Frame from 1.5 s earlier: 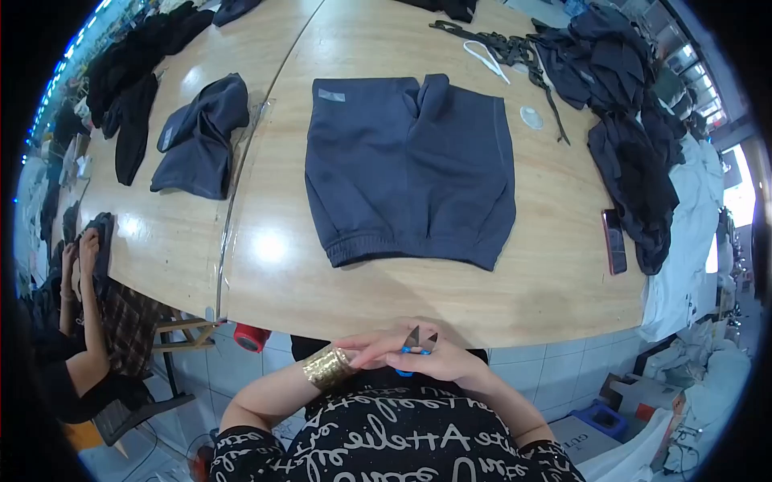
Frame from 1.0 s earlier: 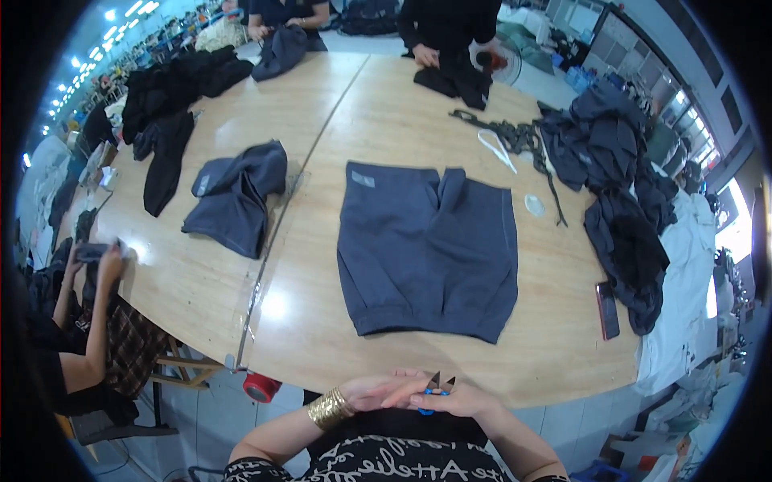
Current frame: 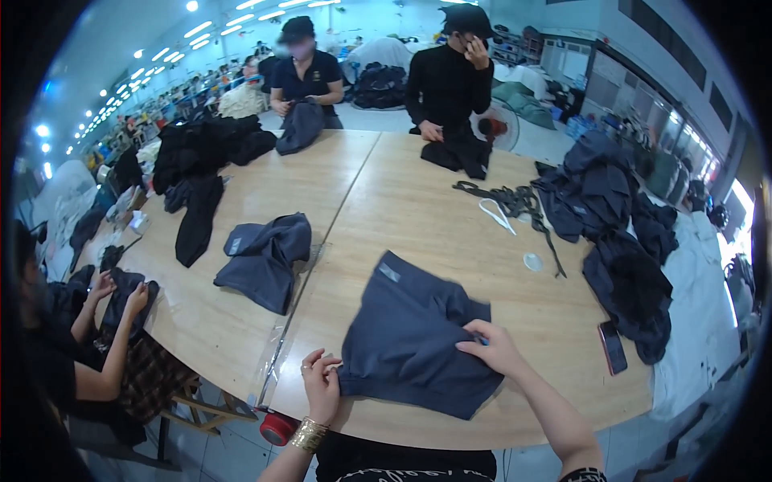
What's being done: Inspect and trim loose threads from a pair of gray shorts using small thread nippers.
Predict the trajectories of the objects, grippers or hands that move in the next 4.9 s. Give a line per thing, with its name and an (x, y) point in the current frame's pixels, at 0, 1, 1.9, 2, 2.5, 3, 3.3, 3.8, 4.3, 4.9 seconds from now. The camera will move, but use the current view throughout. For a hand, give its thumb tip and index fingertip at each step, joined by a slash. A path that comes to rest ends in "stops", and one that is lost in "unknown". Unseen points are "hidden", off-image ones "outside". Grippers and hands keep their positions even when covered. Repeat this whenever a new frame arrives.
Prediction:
gray shorts: (416, 340) (602, 294) stops
gray shorts: (265, 260) (265, 260) (265, 260) (265, 260) (265, 260) (269, 255) (268, 255) (268, 263) (364, 315) (334, 315)
blue thread nippers: (480, 339) hidden (515, 354) (463, 367) (290, 314) (294, 316) (293, 310) (322, 283) (456, 355) (389, 357)
left hand: (335, 370)/(337, 361) (332, 363)/(332, 359) (339, 371)/(341, 364) (329, 364)/(329, 357) (297, 367)/(295, 360) (305, 371)/(301, 365) (305, 372)/(302, 367) (301, 375)/(300, 372) (299, 373)/(298, 370) (294, 354)/(286, 337)
right hand: (460, 344)/(465, 335) (624, 322)/(619, 315) (509, 351)/(507, 345) (462, 365)/(453, 357) (288, 317)/(278, 296) (295, 315)/(283, 301) (291, 309)/(283, 296) (314, 283)/(313, 280) (448, 353)/(442, 343) (381, 363)/(381, 332)

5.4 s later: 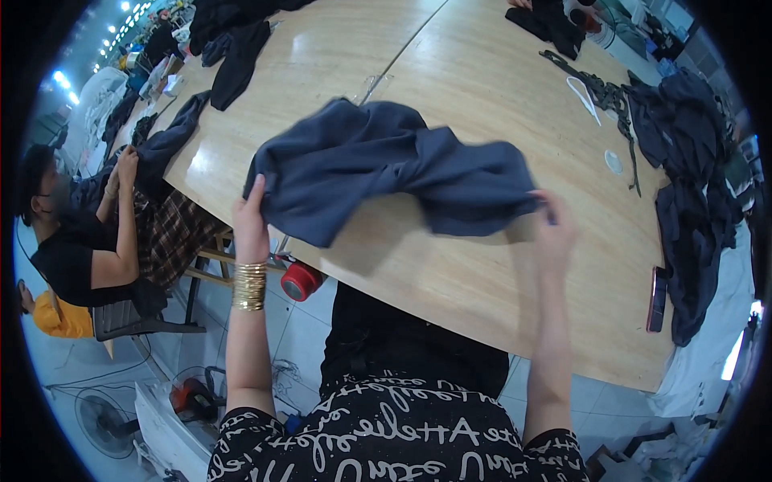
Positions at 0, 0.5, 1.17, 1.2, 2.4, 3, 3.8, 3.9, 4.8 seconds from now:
gray shorts: (392, 169) (470, 88) (420, 143) (420, 143) (423, 130) (423, 128) (426, 141) (427, 142) (426, 149)
blue thread nippers: (549, 212) (703, 193) (517, 251) (500, 253) (462, 268) (460, 264) (511, 253) (512, 258) (536, 280)
left hand: (261, 175)/(271, 173) (237, 74)/(255, 69) (334, 201)/(335, 189) (346, 207)/(346, 194) (372, 209)/(371, 199) (373, 209)/(371, 198) (377, 224)/(370, 214) (381, 229)/(375, 217) (386, 222)/(385, 215)
right hand: (542, 209)/(539, 191) (688, 169)/(691, 151) (516, 252)/(512, 238) (495, 252)/(489, 239) (465, 262)/(463, 251) (463, 259)/(461, 249) (512, 254)/(511, 240) (513, 260)/(513, 246) (529, 274)/(537, 265)

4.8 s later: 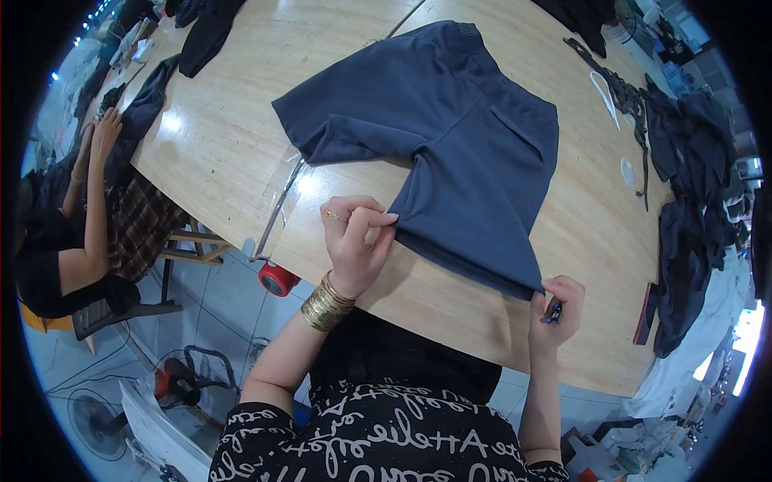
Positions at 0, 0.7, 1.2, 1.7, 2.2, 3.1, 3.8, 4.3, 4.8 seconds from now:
blue thread nippers: (551, 310) (571, 265) stops
left hand: (386, 223)/(387, 219) (391, 282)/(396, 262) (408, 235)/(414, 258) (449, 233)/(452, 246) (443, 226)/(447, 222) (441, 213)/(456, 215) (434, 214)/(463, 219) (424, 240)/(453, 241) (404, 236)/(435, 235)
right hand: (538, 291)/(549, 285) (568, 266)/(579, 251) (458, 236)/(430, 241) (519, 241)/(512, 234) (465, 222)/(462, 219) (475, 219)/(468, 217) (485, 220)/(477, 220) (498, 225)/(495, 225) (507, 244)/(510, 244)

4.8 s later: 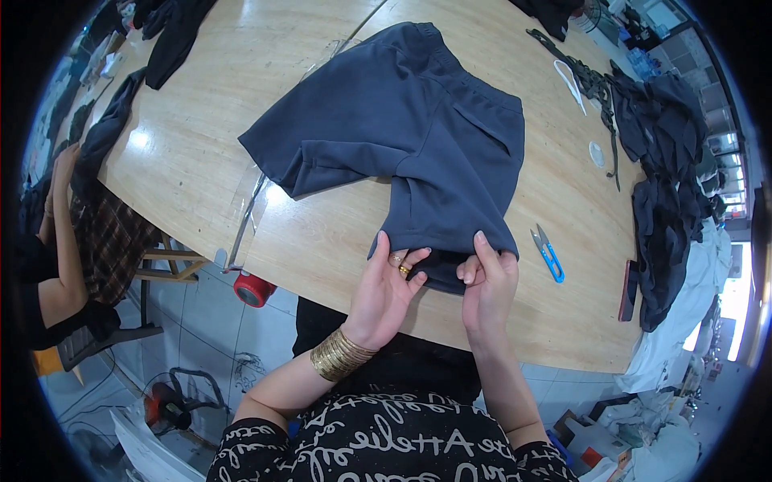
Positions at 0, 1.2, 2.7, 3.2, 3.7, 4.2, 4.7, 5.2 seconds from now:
gray shorts: (408, 139) (404, 133) (415, 135) (416, 138) (427, 145) (422, 146) (419, 147) (416, 151)
left hand: (377, 233)/(408, 230) (401, 232)/(410, 232) (405, 225)/(411, 222) (395, 213)/(402, 219) (402, 218)/(418, 231) (402, 222)/(416, 225) (409, 231)/(421, 237) (412, 228)/(424, 223)
right hand: (482, 233)/(484, 233) (424, 220)/(414, 234) (414, 230)/(413, 237) (408, 230)/(407, 232) (430, 230)/(423, 233) (430, 228)/(423, 233) (439, 227)/(434, 239) (451, 232)/(441, 213)

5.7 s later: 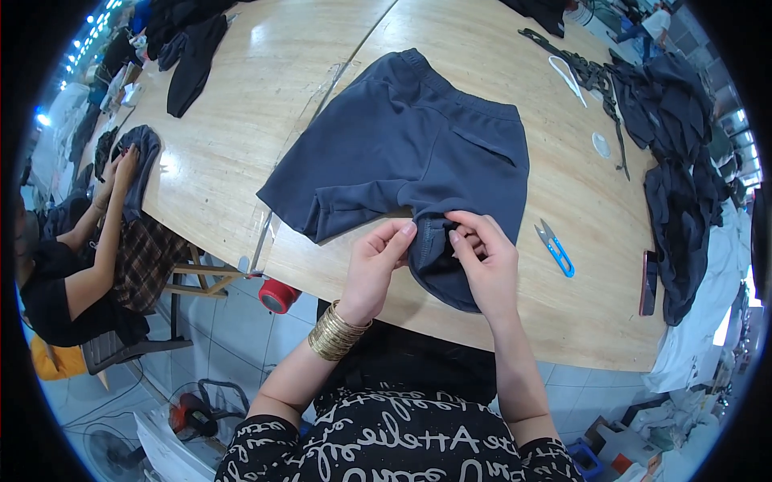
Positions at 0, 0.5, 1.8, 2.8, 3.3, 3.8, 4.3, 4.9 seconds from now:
gray shorts: (413, 163) (414, 161) (428, 183) (421, 176) (411, 186) (444, 142) (432, 169) (452, 177)
left hand: (407, 227)/(423, 226) (401, 214)/(421, 211) (374, 221)/(396, 221) (389, 230)/(395, 211) (463, 257)/(445, 268) (502, 100)/(499, 144) (403, 188)/(424, 185) (393, 176)/(422, 202)
right hand: (454, 236)/(450, 218) (467, 255)/(467, 234) (534, 252)/(514, 245) (520, 240)/(491, 226) (533, 211)/(517, 202) (533, 106)/(513, 96) (465, 190)/(467, 173) (529, 229)/(535, 209)

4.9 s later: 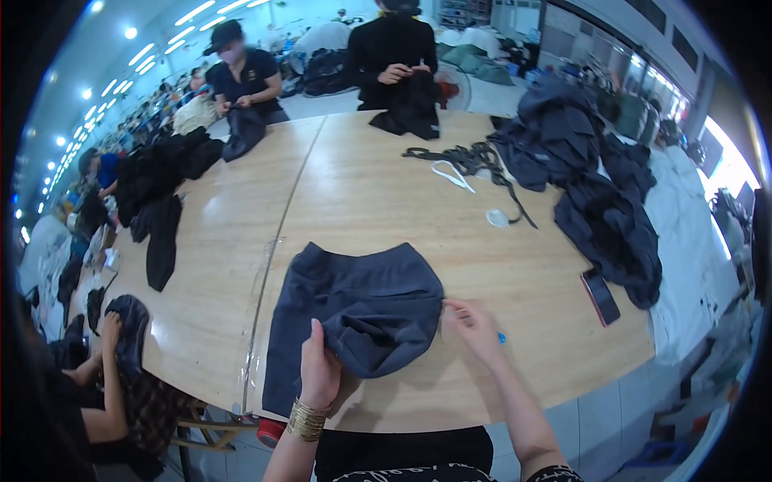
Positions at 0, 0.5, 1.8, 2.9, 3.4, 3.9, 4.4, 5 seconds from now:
gray shorts: (356, 313) (335, 310) (307, 328) (313, 329) stops
blue thread nippers: (501, 337) (483, 328) (416, 360) (418, 362) (419, 364) (420, 366) (401, 359) (392, 361)
left hand: (314, 326)/(341, 338) (331, 315)/(344, 316) (332, 347)/(332, 329) (334, 350)/(317, 321) (349, 354)/(313, 317) (342, 352)/(314, 321) (358, 356)/(331, 328) (363, 359)/(337, 333)
right hand: (449, 322)/(448, 304) (487, 334)/(492, 330) (401, 369)/(412, 358) (402, 366)/(408, 355) (401, 370)/(407, 355) (402, 371)/(408, 357) (391, 366)/(402, 351) (382, 367)/(397, 353)

